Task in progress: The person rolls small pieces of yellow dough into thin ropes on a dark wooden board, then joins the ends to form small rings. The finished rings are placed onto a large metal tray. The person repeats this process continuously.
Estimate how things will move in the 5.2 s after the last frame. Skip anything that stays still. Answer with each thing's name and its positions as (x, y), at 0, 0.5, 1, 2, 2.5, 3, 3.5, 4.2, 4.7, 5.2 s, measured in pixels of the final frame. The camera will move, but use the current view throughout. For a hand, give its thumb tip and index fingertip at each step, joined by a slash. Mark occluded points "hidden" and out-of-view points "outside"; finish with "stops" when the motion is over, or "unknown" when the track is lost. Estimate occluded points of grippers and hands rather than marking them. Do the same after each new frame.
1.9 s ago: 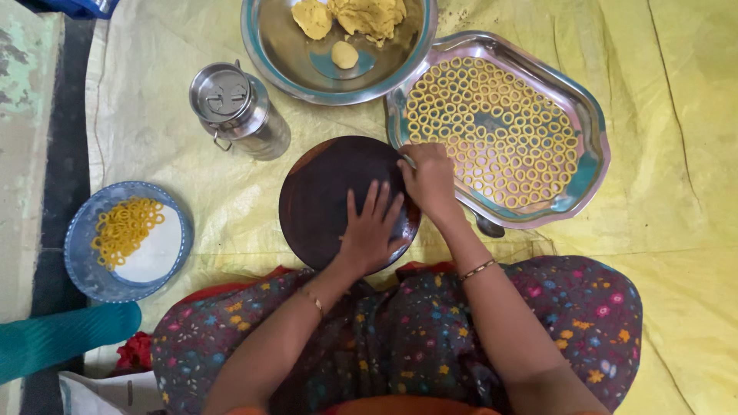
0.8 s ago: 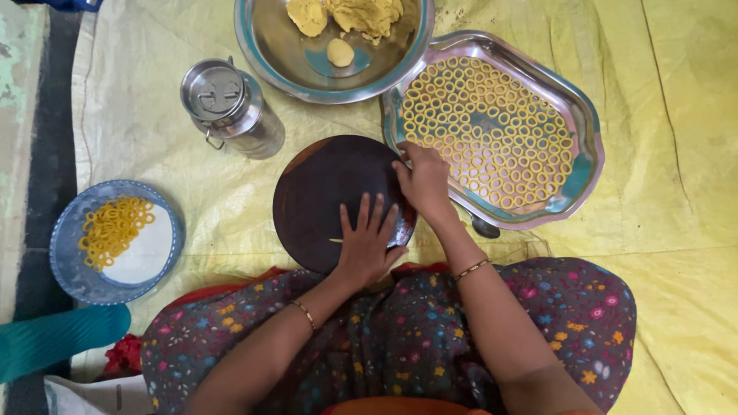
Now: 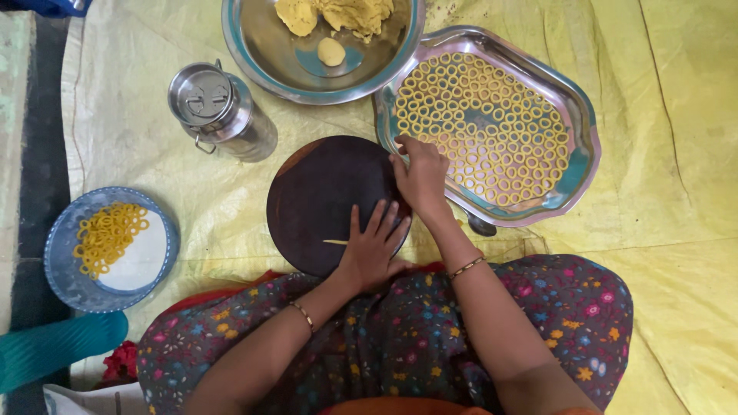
small piece of yellow dough: (348, 242) (351, 237) (354, 233) (351, 212) (359, 244) (350, 212) (355, 231) (353, 241) (351, 204) (355, 244)
left hand: (410, 264)/(406, 218) (391, 191)/(376, 149) (398, 233)/(388, 190) (392, 184)/(369, 144) (422, 255)/(419, 210) (396, 174)/(382, 135) (414, 239)/(407, 195) (405, 256)/(392, 211) (374, 168)/(353, 132) (393, 273)/(388, 229)

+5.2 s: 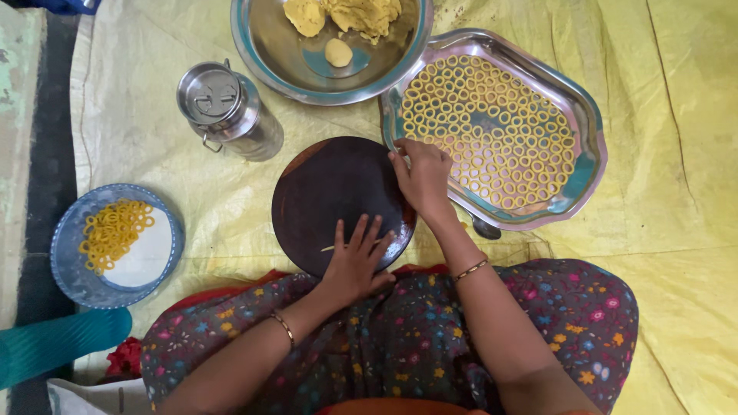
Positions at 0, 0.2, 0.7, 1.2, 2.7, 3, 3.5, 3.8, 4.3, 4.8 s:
small piece of yellow dough: (356, 243) (355, 227) (359, 228) (350, 203) (361, 227) (354, 204) (360, 230) (355, 196) (361, 233) (356, 200)
left hand: (394, 273)/(390, 228) (391, 234)/(379, 191) (396, 237)/(380, 192) (379, 166)/(350, 131) (427, 226)/(418, 185) (397, 165)/(378, 128) (414, 239)/(404, 196) (394, 163)/(375, 124) (406, 258)/(395, 212) (368, 161)/(346, 129)

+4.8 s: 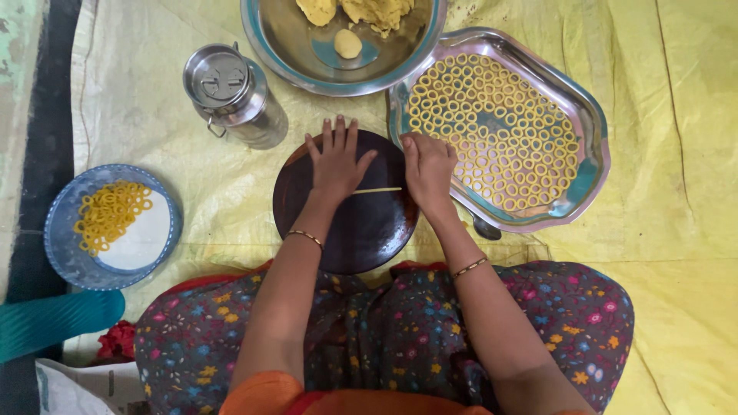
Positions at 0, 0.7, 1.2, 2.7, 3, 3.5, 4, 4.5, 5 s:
small piece of yellow dough: (361, 191) (361, 209) (357, 205) (349, 195) (355, 215) (348, 195) (353, 222) (351, 213) (351, 198)
left hand: (375, 153)/(355, 120) (377, 198)/(357, 158) (359, 197)/(345, 157) (387, 168)/(372, 129) (400, 220)/(391, 175) (400, 176)/(382, 134) (421, 235)/(417, 190) (419, 208)/(413, 162) (405, 161)/(391, 119)

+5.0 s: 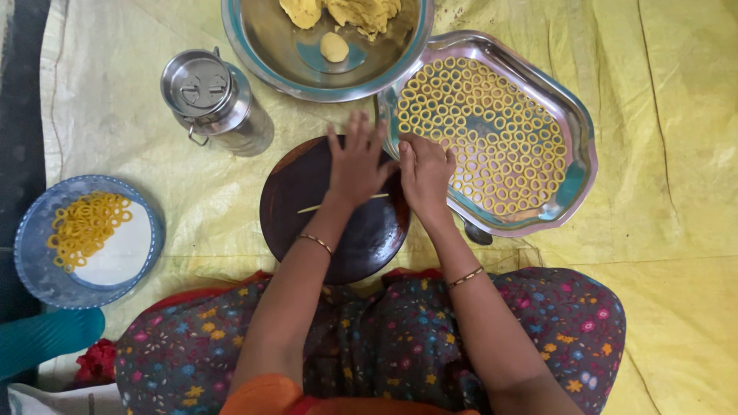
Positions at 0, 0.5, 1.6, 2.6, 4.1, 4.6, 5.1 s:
small piece of yellow dough: (343, 203) (350, 238) (348, 220) (340, 206) (348, 223) (341, 211) (350, 221)
left hand: (397, 164)/(382, 122) (405, 259)/(401, 210) (378, 215)/(362, 170) (398, 182)/(381, 141) (382, 224)/(368, 177) (400, 189)/(387, 146) (411, 220)/(403, 180)

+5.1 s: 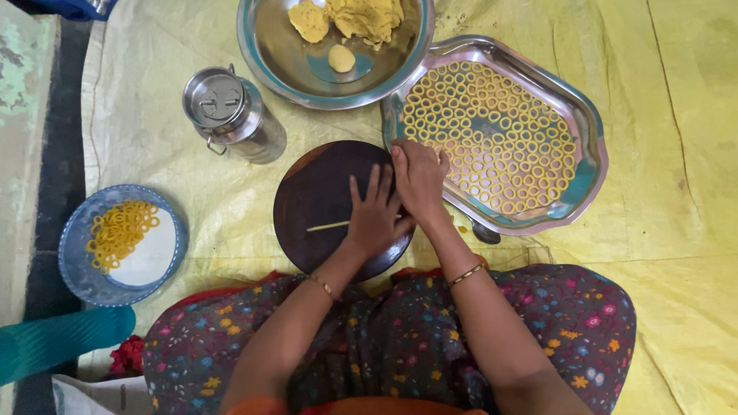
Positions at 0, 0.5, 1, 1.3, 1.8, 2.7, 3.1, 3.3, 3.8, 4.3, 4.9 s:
small piece of yellow dough: (353, 222) (357, 223) (350, 201) (354, 226) (351, 211) (354, 212) (353, 222) (349, 245) (345, 200) (350, 243) (340, 210)
left hand: (413, 220)/(403, 180) (426, 230)/(418, 186) (395, 168)/(379, 131) (409, 242)/(403, 198) (392, 183)/(368, 143) (371, 198)/(355, 157) (364, 226)/(358, 183) (362, 273)/(362, 227) (343, 171)/(322, 135) (370, 260)/(356, 214) (387, 170)/(364, 131)

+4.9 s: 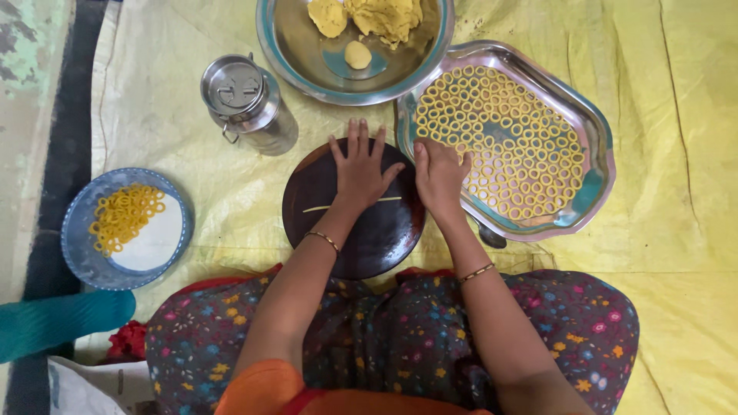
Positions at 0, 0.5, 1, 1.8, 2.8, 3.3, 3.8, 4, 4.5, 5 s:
small piece of yellow dough: (352, 204) (360, 243) (350, 204) (354, 204) (346, 200) (362, 189) (371, 191) (373, 191) (370, 194) (365, 196)
left hand: (402, 168)/(381, 128) (423, 265)/(418, 220) (366, 188)/(354, 174) (345, 222)/(338, 207) (367, 195)/(364, 183) (370, 192)/(367, 191) (370, 193)/(373, 187) (371, 195)/(375, 188) (365, 191)/(371, 193) (368, 194)/(370, 196)
right hand: (420, 146)/(418, 143) (428, 146)/(424, 144) (433, 163)/(434, 160) (399, 203)/(401, 191) (390, 186)/(392, 178) (380, 192)/(380, 182) (377, 193)/(378, 178) (378, 191)/(383, 174) (382, 185)/(380, 176) (370, 199)/(367, 193)

